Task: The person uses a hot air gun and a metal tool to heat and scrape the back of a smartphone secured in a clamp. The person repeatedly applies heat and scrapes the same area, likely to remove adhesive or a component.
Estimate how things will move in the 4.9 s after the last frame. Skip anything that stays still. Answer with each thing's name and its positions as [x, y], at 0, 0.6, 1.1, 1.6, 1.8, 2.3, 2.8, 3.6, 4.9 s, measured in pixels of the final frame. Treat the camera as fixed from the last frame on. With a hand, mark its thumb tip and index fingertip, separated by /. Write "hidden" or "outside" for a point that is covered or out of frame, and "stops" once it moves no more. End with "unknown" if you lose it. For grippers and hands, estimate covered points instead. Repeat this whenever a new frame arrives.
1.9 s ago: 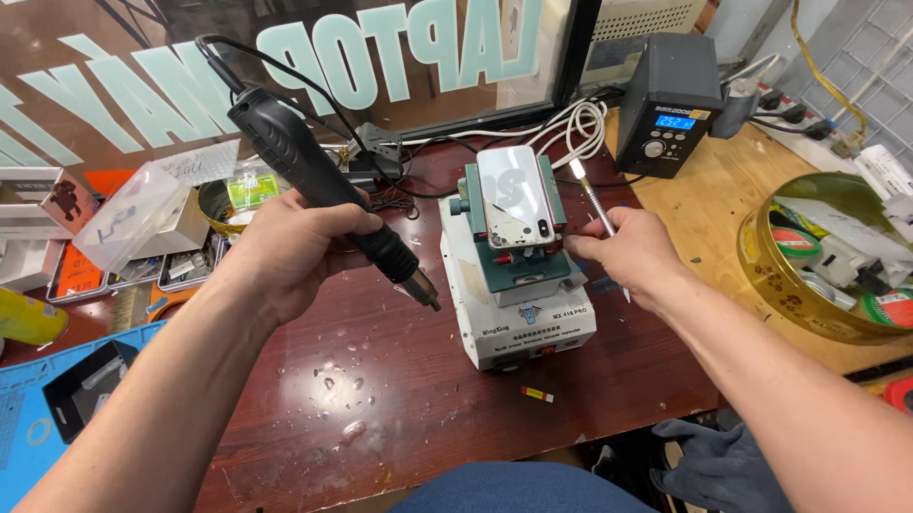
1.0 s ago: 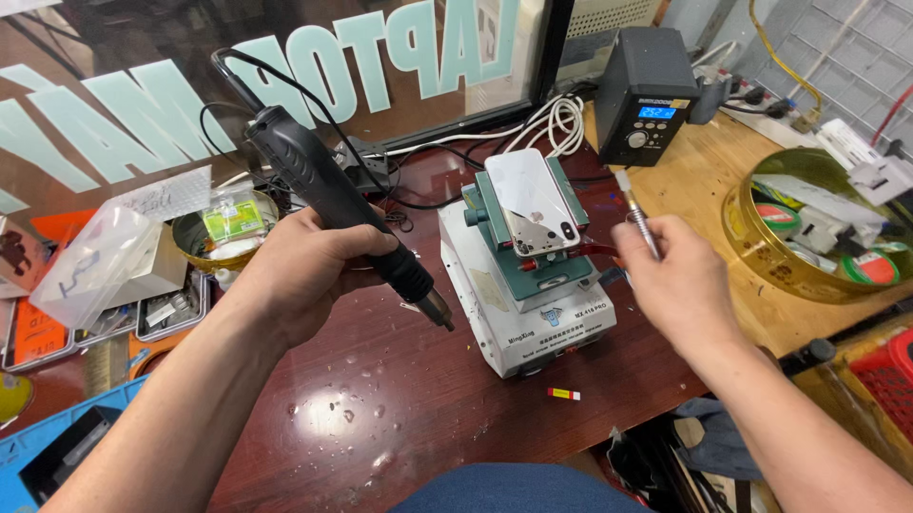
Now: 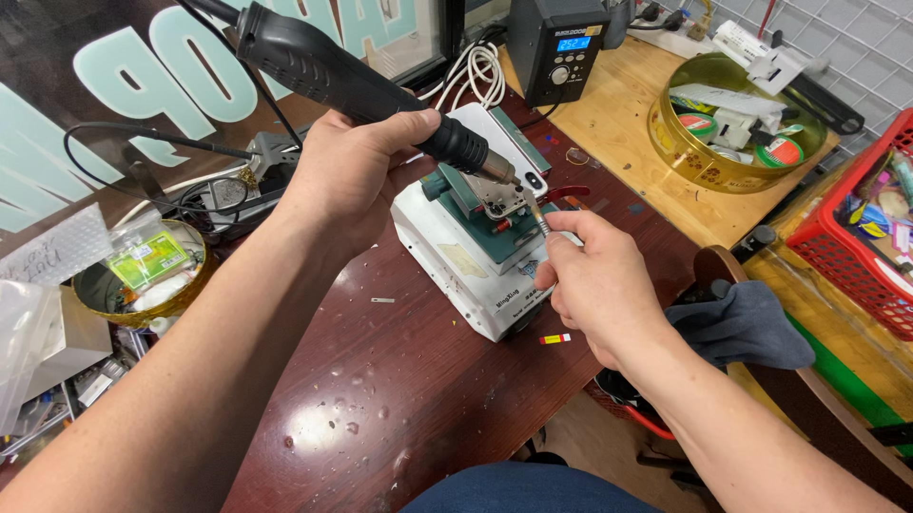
black hot air gun: [371, 100] [391, 87] [389, 76] [272, 148] [235, 170] [229, 83] [251, 72] [242, 163] [267, 169]
metal scraper blade tool: [542, 225] [541, 218] [545, 217] [548, 223] [505, 212] [485, 201] [485, 193] [595, 160] [589, 157]
left hand: [427, 118]/[416, 113] [448, 109]/[437, 99] [445, 96]/[434, 88] [319, 169]/[317, 163] [285, 190]/[282, 182] [289, 98]/[292, 106] [315, 85]/[312, 88] [298, 182]/[289, 170] [323, 189]/[311, 175]
right hand: [550, 242]/[540, 224] [543, 231]/[543, 220] [551, 237]/[547, 227] [557, 244]/[550, 219] [524, 236]/[511, 215] [497, 217]/[487, 202] [500, 213]/[491, 197] [574, 186]/[575, 188] [573, 177]/[569, 187]

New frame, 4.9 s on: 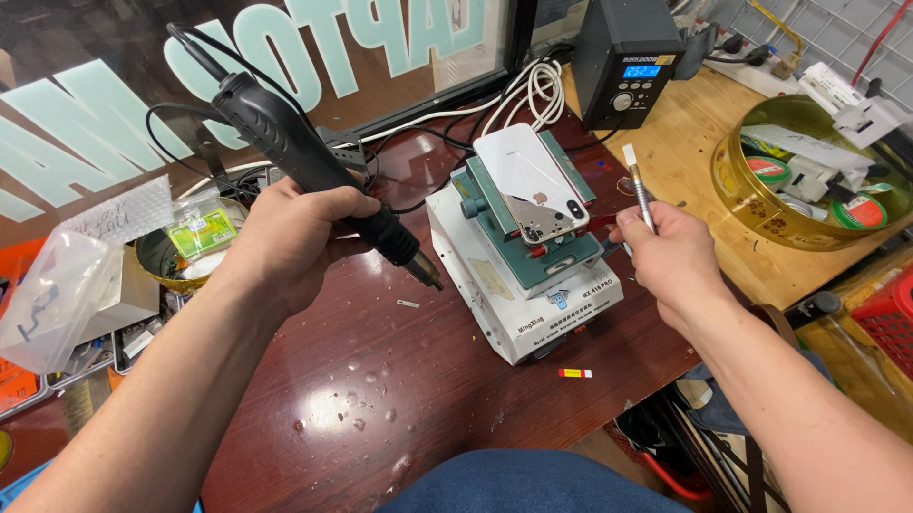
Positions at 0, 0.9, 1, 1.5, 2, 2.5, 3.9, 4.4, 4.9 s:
black hot air gun: [321, 177] [321, 177] [323, 177] [314, 187] [323, 197] [323, 205] [369, 119] [469, 50] [481, 44]
metal scraper blade tool: [642, 200] [619, 191] [609, 190] [557, 112] [551, 84] [612, 203] [628, 205] [610, 198] [612, 193]
left hand: [370, 202]/[361, 186] [369, 205]/[363, 188] [372, 206]/[364, 191] [364, 211]/[355, 199] [372, 220]/[361, 210] [373, 228]/[364, 221] [420, 133]/[402, 128] [524, 73]/[509, 62] [529, 64]/[512, 52]
right hand: [622, 217]/[616, 227] [601, 210]/[599, 215] [594, 208]/[593, 213] [552, 144]/[549, 132] [545, 118]/[544, 118] [590, 222]/[591, 220] [630, 222]/[629, 210] [618, 210]/[612, 206] [623, 207]/[622, 209]

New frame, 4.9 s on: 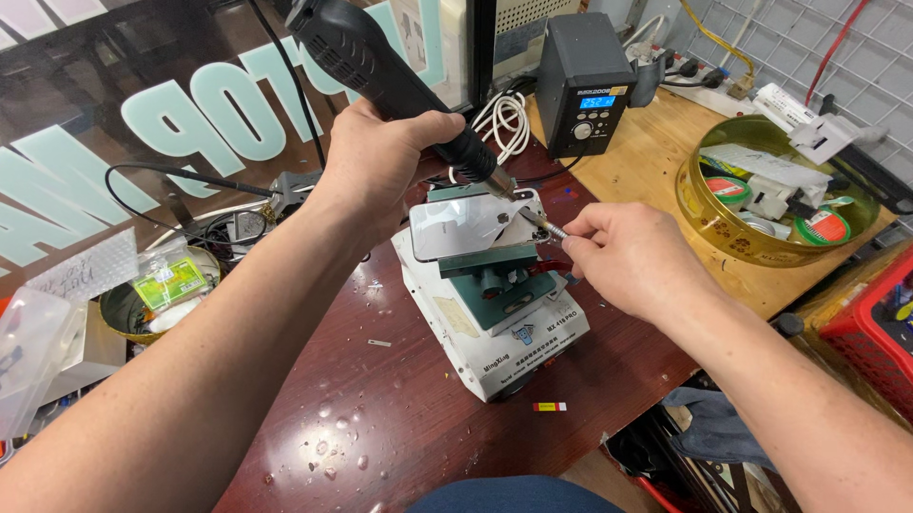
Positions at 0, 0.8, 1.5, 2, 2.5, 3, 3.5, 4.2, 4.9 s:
black hot air gun: [407, 103] [415, 103] [422, 98] [423, 96] [419, 95] [423, 102] [428, 99] [431, 96] [401, 96]
left hand: [455, 120]/[440, 106] [459, 121]/[448, 102] [468, 119]/[455, 100] [469, 122]/[456, 107] [467, 121]/[458, 106] [464, 120]/[454, 107] [471, 119]/[461, 107] [471, 123]/[458, 105] [445, 123]/[432, 110]

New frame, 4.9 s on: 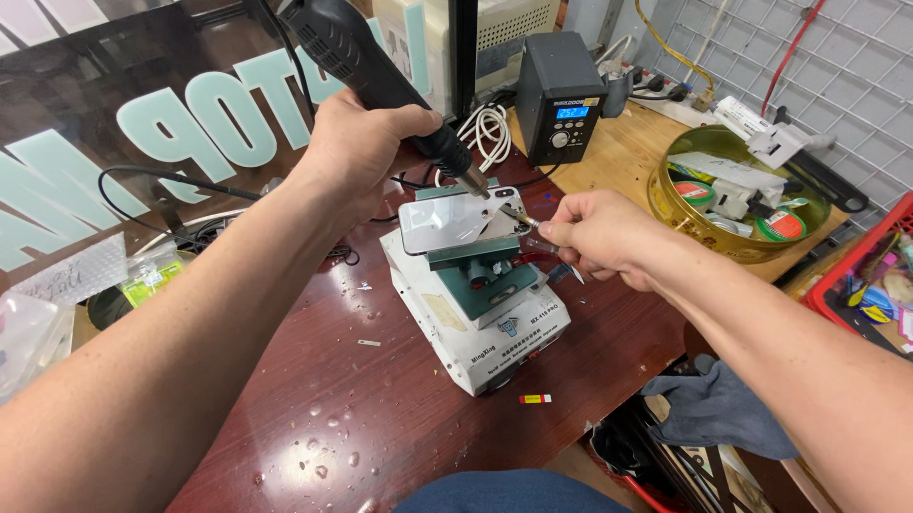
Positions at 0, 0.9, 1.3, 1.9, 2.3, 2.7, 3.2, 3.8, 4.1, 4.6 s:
black hot air gun: [388, 94] [408, 100] [410, 96] [401, 97] [400, 97] [395, 92] [397, 89] [409, 98] stops
left hand: [430, 119]/[418, 108] [451, 121]/[438, 108] [454, 123]/[439, 111] [447, 120]/[435, 109] [446, 124]/[433, 112] [442, 118]/[429, 102] [443, 113]/[429, 101] [453, 120]/[440, 110] stops

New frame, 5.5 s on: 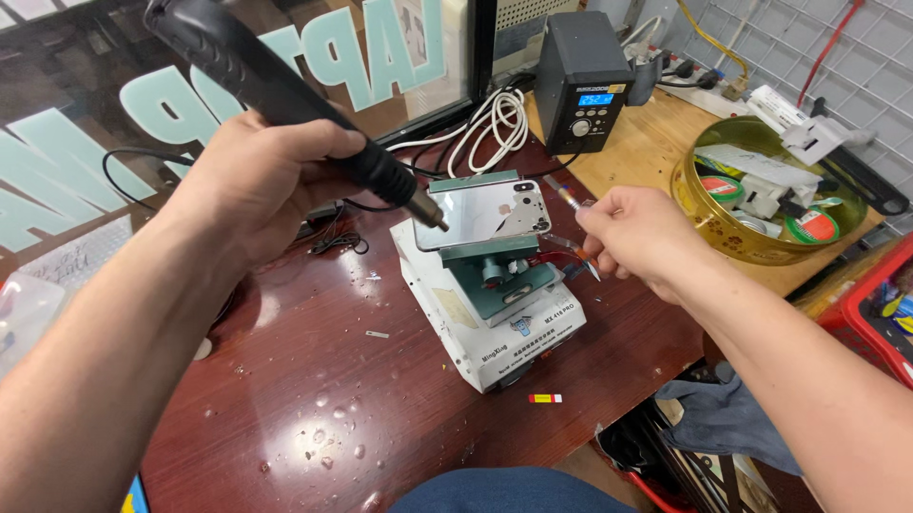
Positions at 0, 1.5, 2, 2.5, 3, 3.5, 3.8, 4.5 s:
black hot air gun: [297, 108] [408, 91] [407, 91] [401, 82] [404, 86] [397, 76] [319, 103] [268, 205]
metal scraper blade tool: [576, 207] [561, 220] [558, 225] [568, 211] [564, 208] [566, 211] [567, 219] [574, 206]
left hand: [349, 134]/[347, 128] [454, 113]/[442, 100] [451, 112]/[436, 101] [448, 105]/[437, 96] [451, 109]/[436, 96] [444, 100]/[437, 93] [367, 134]/[362, 135] [307, 242]/[317, 225]
right hand: [588, 214]/[594, 230] [571, 227]/[576, 221] [568, 234]/[573, 242] [580, 220]/[586, 220] [575, 216]/[581, 212] [577, 210]/[580, 223] [585, 221]/[588, 215] [581, 212]/[590, 211]

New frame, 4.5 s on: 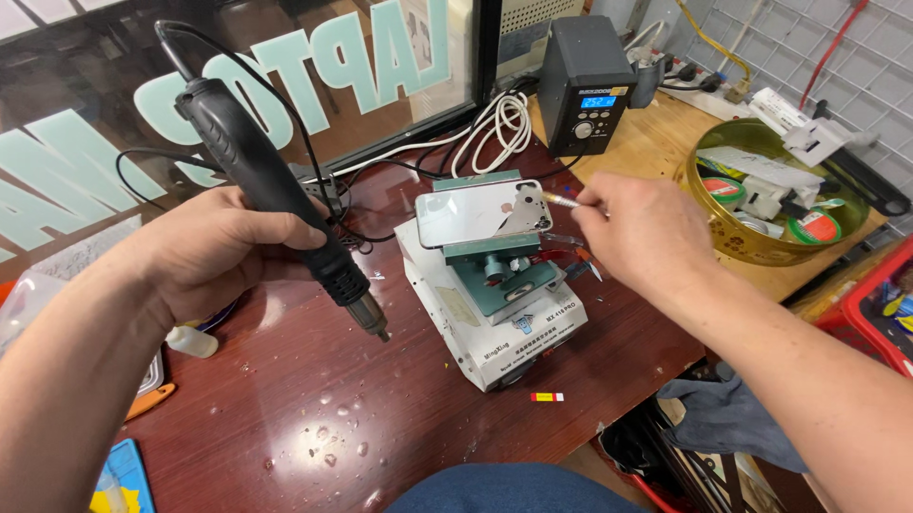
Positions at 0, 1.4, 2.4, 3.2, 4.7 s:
black hot air gun: [277, 200] [403, 88] [406, 88] [350, 107] [281, 257]
metal scraper blade tool: [573, 204] [560, 205] [557, 210] [601, 204] [577, 241]
left hand: [314, 235]/[323, 220] [448, 107]/[437, 97] [446, 107]/[435, 101] [395, 127]/[395, 126] [311, 276]/[310, 268]
right hand: [580, 209]/[589, 208] [571, 211]/[578, 209] [569, 218]/[580, 227] [605, 222]/[607, 216] [591, 261]/[589, 244]

